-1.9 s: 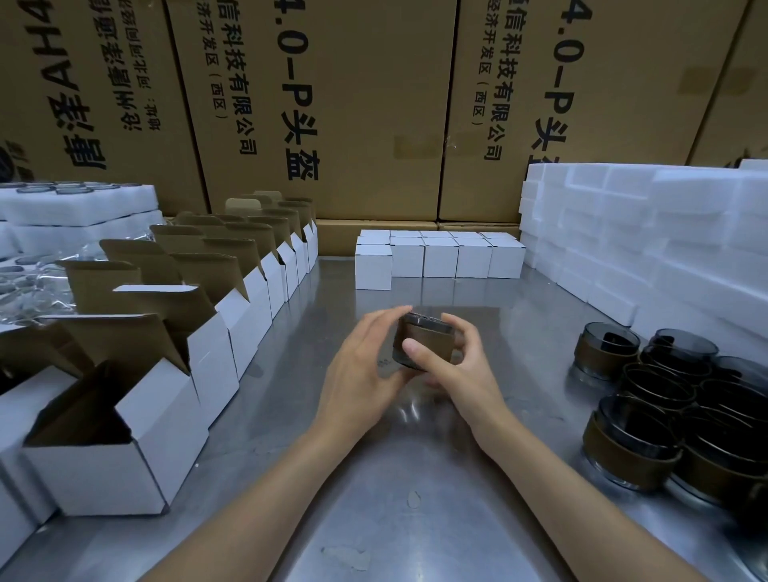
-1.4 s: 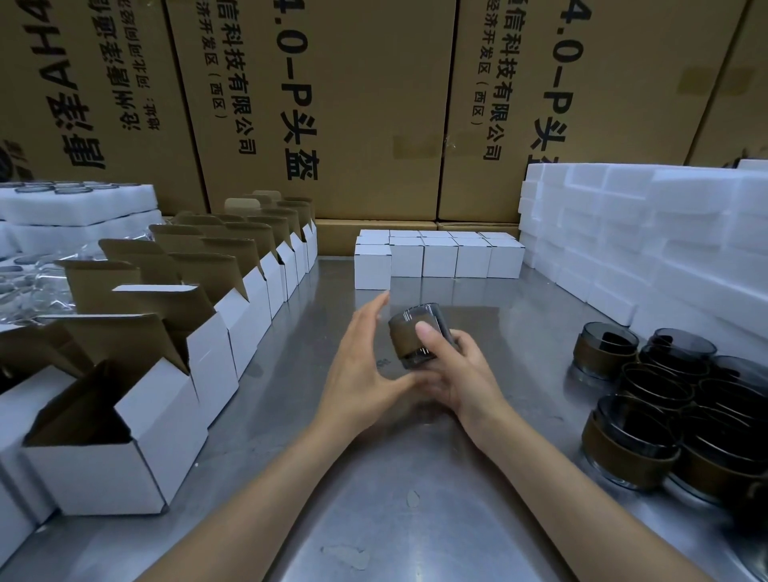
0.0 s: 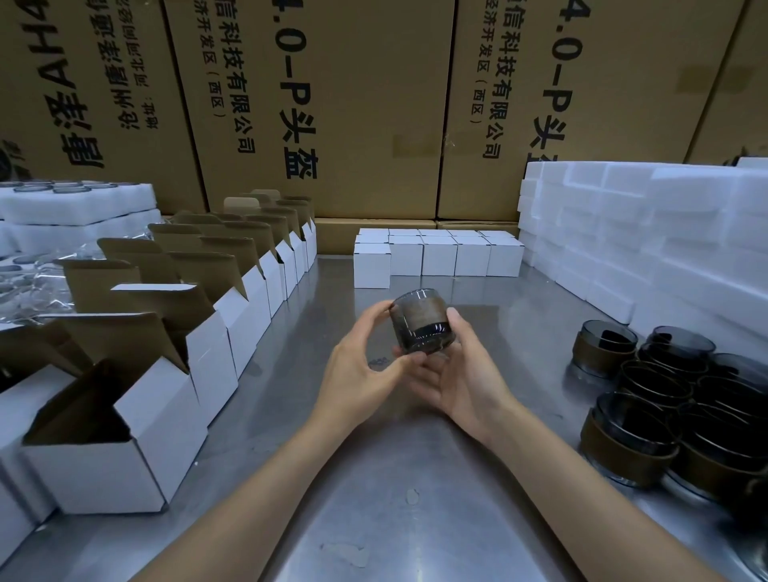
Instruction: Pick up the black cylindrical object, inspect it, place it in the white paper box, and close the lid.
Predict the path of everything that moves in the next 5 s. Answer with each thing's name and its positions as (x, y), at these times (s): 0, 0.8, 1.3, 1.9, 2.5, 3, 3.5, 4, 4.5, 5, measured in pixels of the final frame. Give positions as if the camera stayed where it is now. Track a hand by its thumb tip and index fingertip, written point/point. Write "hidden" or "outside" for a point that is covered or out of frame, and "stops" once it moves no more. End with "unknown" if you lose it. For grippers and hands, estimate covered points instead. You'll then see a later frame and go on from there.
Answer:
dark glass cup with brown band: (421, 322) (417, 332) (412, 360) (412, 364) (412, 364) (413, 368) (418, 392) stops
white paper box: (116, 430) (116, 430) (116, 430) (116, 430) (164, 427) (325, 362) (356, 352) (379, 360) (380, 364) (382, 368)
left hand: (422, 356)/(395, 301) (405, 359)/(398, 309) (401, 393)/(402, 334) (346, 376)/(344, 336) (230, 418)/(241, 347) (374, 349)/(383, 305) (342, 294)/(293, 267) (333, 315)/(350, 303) (337, 334)/(364, 310) (356, 305)/(365, 313)
right hand: (440, 310)/(401, 330) (421, 315)/(426, 310) (409, 360)/(419, 336) (415, 343)/(422, 334) (421, 339)/(423, 332) (400, 372)/(410, 323) (418, 343)/(425, 323) (419, 323)/(407, 334) (441, 338)/(416, 324) (441, 341)/(417, 330)

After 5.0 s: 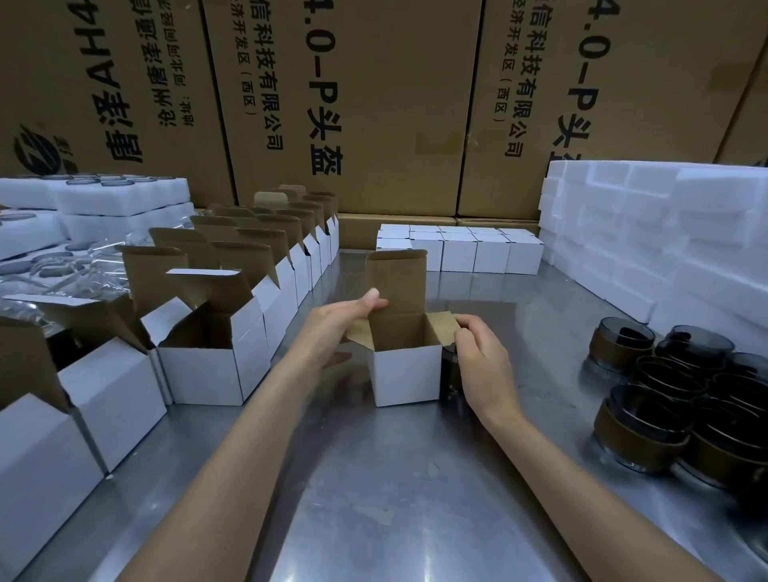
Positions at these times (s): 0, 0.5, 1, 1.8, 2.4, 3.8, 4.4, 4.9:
dark glass cup with brown band: (450, 370) (450, 370) (467, 360) (475, 296) (418, 347) hidden hidden hidden
white paper box: (404, 355) (405, 363) (411, 357) (421, 356) (423, 363) stops
left hand: (383, 294)/(390, 303) (374, 304)/(378, 299) (381, 310)/(397, 297) (424, 380)/(406, 305) (427, 385)/(410, 302) (398, 330)/(419, 335) (424, 343)/(421, 322) (410, 326)/(409, 331)
right hand: (462, 331)/(439, 320) (462, 333)/(437, 323) (486, 323)/(455, 310) (454, 298)/(481, 258) (420, 336)/(424, 345) (453, 312)/(435, 327) (436, 328)/(436, 323) (435, 322)/(435, 328)

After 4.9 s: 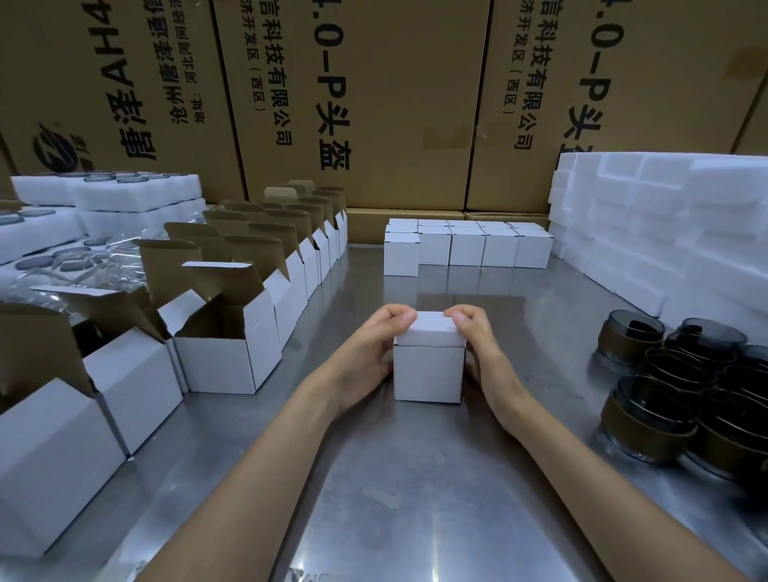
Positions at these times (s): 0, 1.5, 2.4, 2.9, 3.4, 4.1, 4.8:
white paper box: (430, 358) (439, 259) (436, 253) stops
dark glass cup with brown band: (630, 338) (630, 338) (630, 338) (630, 338) (633, 338) (445, 321) (448, 307)
left hand: (417, 317)/(416, 322) (390, 270)/(374, 254) (400, 280)/(387, 256) (398, 326)/(410, 307) (395, 333)/(415, 320) (445, 350)/(430, 306) (433, 339)/(434, 286)
right hand: (442, 314)/(442, 320) (452, 267)/(457, 247) (460, 274)/(459, 274) (506, 330)/(521, 315) (546, 338)/(586, 317) (441, 317)/(471, 277) (431, 328)/(458, 292)

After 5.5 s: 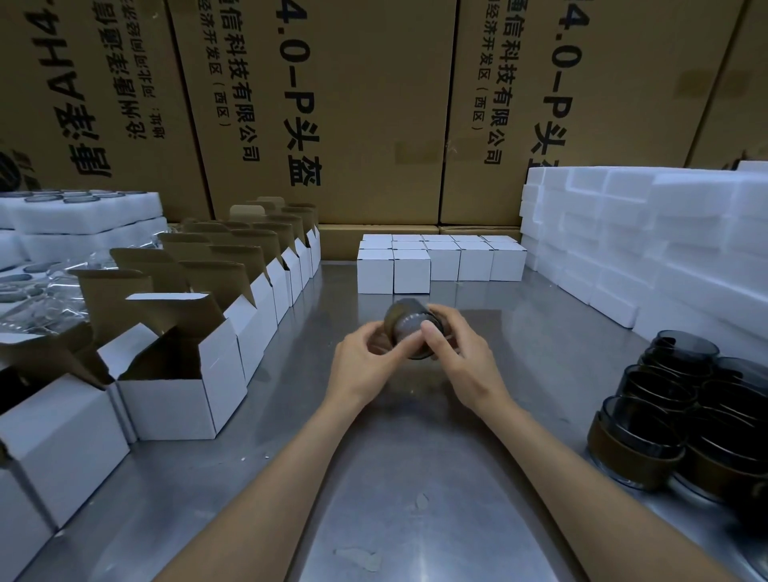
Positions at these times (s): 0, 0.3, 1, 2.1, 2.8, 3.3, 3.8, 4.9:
dark glass cup with brown band: (413, 328) (412, 335) (409, 326) (419, 329) (419, 328) (415, 324) (410, 336) (419, 357)
left hand: (425, 334)/(407, 333) (405, 316)/(403, 365) (419, 334)/(404, 326) (428, 353)/(409, 295) (423, 349)/(406, 294) (425, 351)/(400, 310) (415, 353)/(403, 292) (390, 387)/(413, 336)
right hand: (424, 324)/(422, 309) (422, 317)/(427, 343) (424, 314)/(419, 329) (427, 309)/(408, 328) (400, 335)/(419, 319) (432, 310)/(409, 328) (397, 346)/(414, 320) (390, 374)/(420, 349)

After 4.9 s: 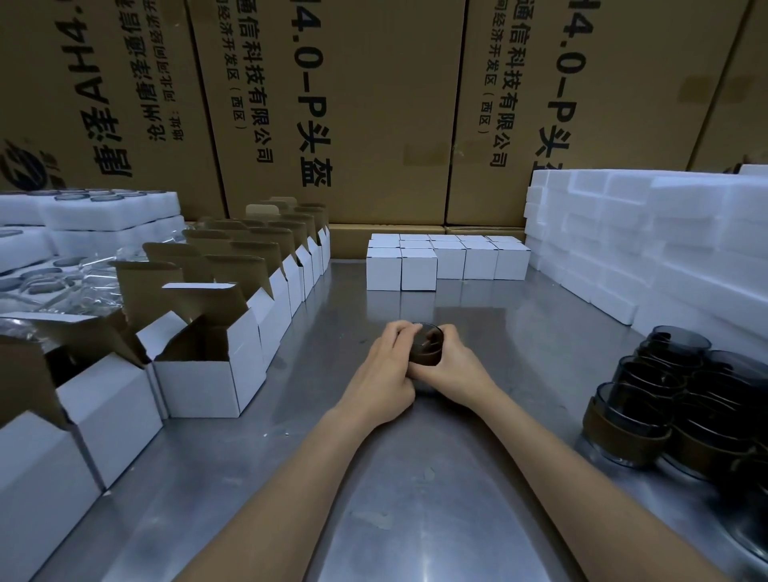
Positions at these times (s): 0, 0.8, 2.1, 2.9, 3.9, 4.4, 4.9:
dark glass cup with brown band: (426, 348) (419, 351) hidden hidden (410, 320) (414, 339) (416, 340)
white paper box: (208, 360) (246, 363) (404, 356) (408, 356) (408, 366) (411, 366) (418, 358)
left hand: (399, 375)/(421, 327) (298, 344)/(323, 314) (350, 317)/(354, 307) (361, 323)/(385, 305) (370, 326)/(389, 307) (373, 331)/(396, 309) (374, 310)/(403, 296)
right hand: (399, 363)/(427, 340) (398, 352)/(424, 328) (440, 318)/(426, 336) (471, 306)/(445, 304) (387, 329)/(414, 283) (409, 325)/(417, 324) (472, 304)/(432, 303)

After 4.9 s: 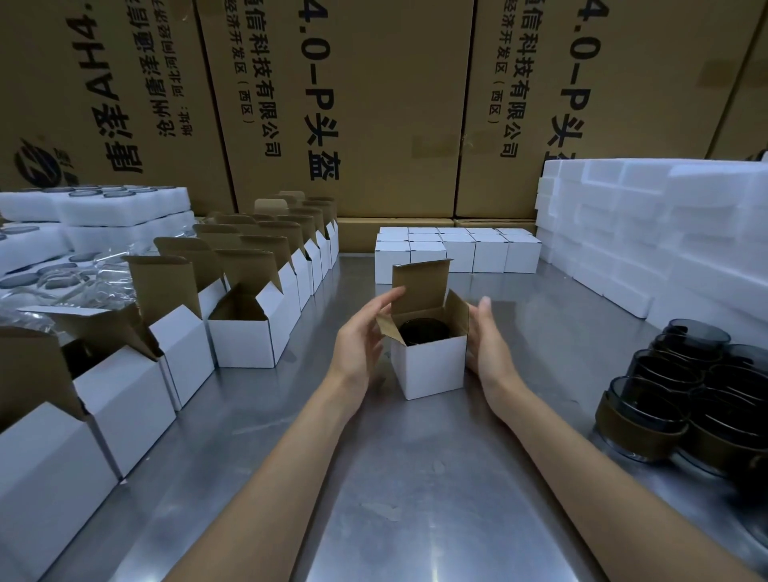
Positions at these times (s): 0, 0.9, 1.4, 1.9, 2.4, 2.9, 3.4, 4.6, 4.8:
white paper box: (427, 352) (421, 358) (422, 357) (422, 356) (418, 356) (418, 357) (414, 356) (411, 346) (411, 347)
left hand: (383, 303)/(412, 289) (420, 329)/(410, 286) (393, 324)/(423, 323) (435, 332)/(424, 317) (428, 332)/(425, 318) (429, 336)/(428, 319) (425, 319)/(423, 314) (442, 351)/(370, 308) (446, 351)/(368, 306)
right hand: (481, 297)/(441, 296) (434, 318)/(423, 309) (447, 313)/(432, 318) (457, 297)/(430, 318) (446, 313)/(433, 316) (428, 318)/(428, 312) (424, 328)/(430, 316) (407, 325)/(405, 310) (407, 325)/(405, 311)

